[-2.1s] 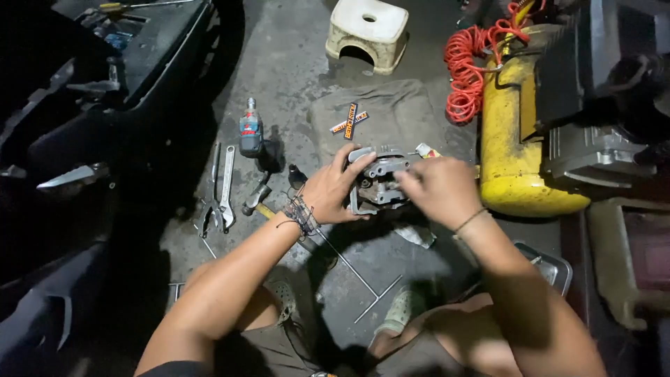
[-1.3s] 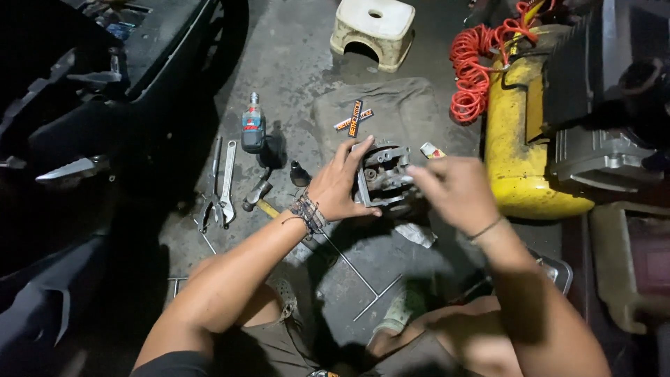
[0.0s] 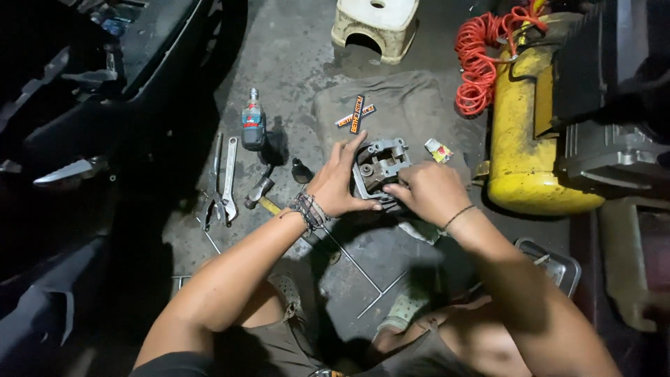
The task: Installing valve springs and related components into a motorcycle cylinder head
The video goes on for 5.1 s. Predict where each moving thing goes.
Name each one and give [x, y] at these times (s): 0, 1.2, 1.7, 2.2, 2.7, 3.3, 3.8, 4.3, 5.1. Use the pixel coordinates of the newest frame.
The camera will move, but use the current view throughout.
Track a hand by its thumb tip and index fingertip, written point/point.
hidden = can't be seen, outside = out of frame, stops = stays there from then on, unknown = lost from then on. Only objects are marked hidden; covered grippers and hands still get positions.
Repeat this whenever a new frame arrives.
small thin metal hand tool: [396, 183] [435, 170] [434, 166] [428, 172] hidden hidden hidden hidden hidden
left hand: [380, 207]/[367, 128] [370, 213]/[356, 135] stops
right hand: [392, 191]/[411, 190] [424, 172]/[445, 176] [429, 173]/[434, 166] [429, 179]/[432, 174] [421, 182]/[423, 174] [406, 184]/[407, 179] [411, 180]/[417, 182] [405, 182]/[411, 183] [412, 189]/[412, 182]

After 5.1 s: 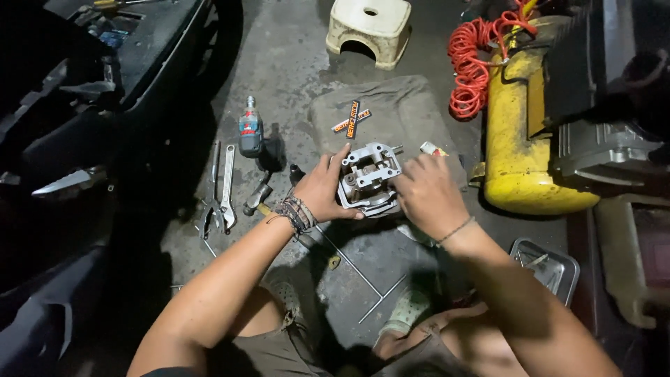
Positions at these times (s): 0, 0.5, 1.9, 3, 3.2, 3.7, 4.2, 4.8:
small thin metal hand tool: hidden hidden [426, 170] hidden hidden [394, 183] [392, 181] [380, 187]
right hand: [403, 193]/[403, 186] [408, 187]/[417, 183] [425, 177]/[439, 176] [403, 183]/[414, 179] [395, 187]/[405, 181] [396, 187]/[406, 182] [394, 186]/[408, 185] [390, 190]/[395, 187]

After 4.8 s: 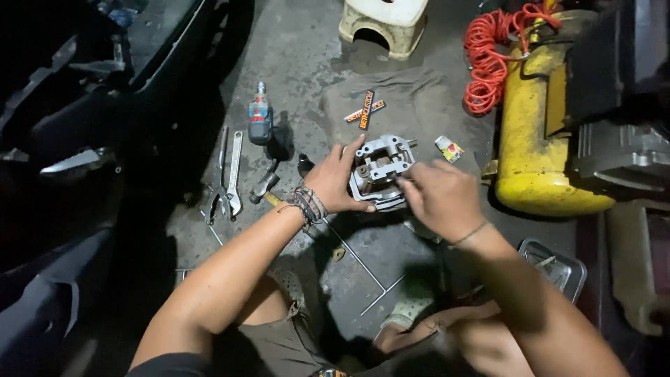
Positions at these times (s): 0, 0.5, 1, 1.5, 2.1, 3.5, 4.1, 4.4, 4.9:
small thin metal hand tool: [396, 180] [385, 184] [386, 183] [380, 183] [376, 183] hidden hidden hidden hidden
right hand: [406, 184]/[412, 181] [391, 192]/[398, 189] [385, 189]/[391, 186] [376, 190]/[391, 188] [373, 188]/[389, 189] [418, 176]/[431, 171] [413, 179]/[428, 176] [407, 180]/[420, 175] [423, 176]/[434, 174]

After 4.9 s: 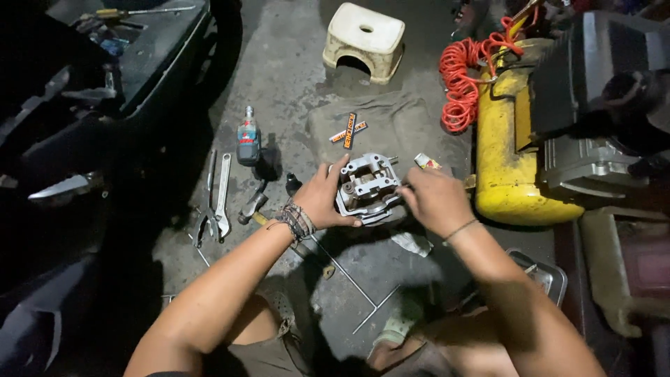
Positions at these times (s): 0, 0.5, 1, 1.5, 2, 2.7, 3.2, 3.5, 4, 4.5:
small thin metal hand tool: hidden hidden hidden hidden [407, 182] [403, 187] [401, 190] [399, 189] [388, 193] [379, 200]
right hand: [404, 191]/[415, 189] [409, 185]/[422, 179] [400, 191]/[413, 187] [402, 194]/[416, 189] [406, 189]/[423, 185] [397, 201]/[408, 196] [397, 193]/[415, 197] [397, 194]/[412, 194] [387, 202]/[393, 195] [382, 207]/[383, 202]

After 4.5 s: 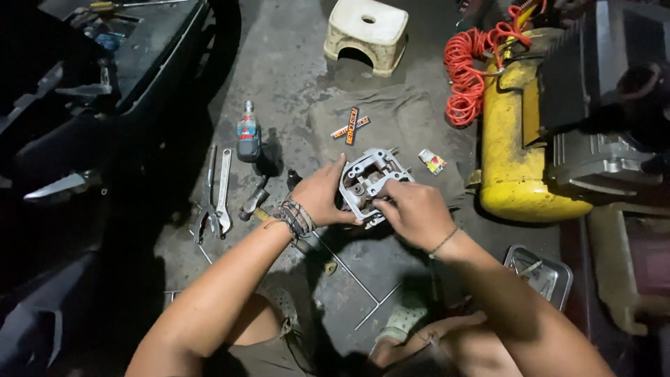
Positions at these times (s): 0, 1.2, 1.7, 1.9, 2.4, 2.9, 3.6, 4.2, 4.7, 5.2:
aluminium motorcycle cylinder head: [374, 185] [369, 186] [377, 183] [381, 184] [389, 190] [391, 195] [391, 197] [386, 190] stops
small thin metal hand tool: [381, 198] [380, 199] [388, 175] [391, 175] [428, 167] [443, 169] [450, 169] [434, 174] [427, 176] [426, 173]
left hand: [359, 222]/[343, 154] [362, 225]/[342, 157] [377, 225]/[358, 154] [378, 227]/[362, 153] [369, 233]/[366, 155] [362, 235]/[371, 165] [364, 235]/[379, 173] [363, 232]/[366, 159] [358, 231]/[367, 157] [357, 228]/[365, 157]
right hand: [384, 205]/[385, 199] [378, 200]/[380, 199] [382, 176]/[382, 174] [388, 176]/[388, 172] [416, 165]/[420, 164] [431, 171]/[439, 177] [463, 163]/[458, 155] [435, 182]/[439, 182] [431, 187]/[432, 182] [425, 180]/[424, 178]

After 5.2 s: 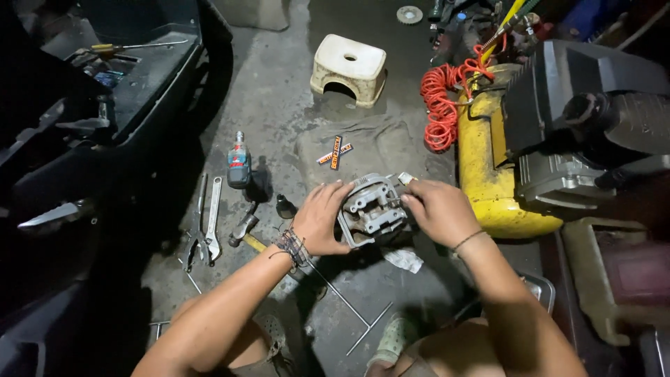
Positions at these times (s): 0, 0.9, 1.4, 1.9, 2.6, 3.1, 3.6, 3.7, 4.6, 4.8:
aluminium motorcycle cylinder head: [372, 210] [371, 210] [372, 210] [372, 211] [377, 222] [375, 216] [363, 188] [359, 173] [365, 192] [361, 195]
small thin metal hand tool: [410, 194] [408, 188] [402, 199] [403, 196] [404, 191] [403, 192] [407, 182] [408, 179] [413, 163] [405, 171]
left hand: [348, 249]/[353, 180] [347, 250]/[351, 182] [346, 249]/[351, 182] [348, 251]/[353, 184] [349, 261]/[363, 194] [359, 249]/[354, 185] [360, 188]/[338, 166] [337, 163]/[337, 168] [348, 185]/[340, 202] [347, 181]/[333, 207]
right hand: [409, 200]/[409, 198] [416, 192]/[415, 189] [411, 202]/[414, 199] [407, 197]/[405, 193] [416, 199]/[413, 194] [412, 195]/[412, 191] [440, 164]/[437, 170] [439, 159]/[435, 166] [401, 167]/[412, 182] [395, 172]/[395, 202]

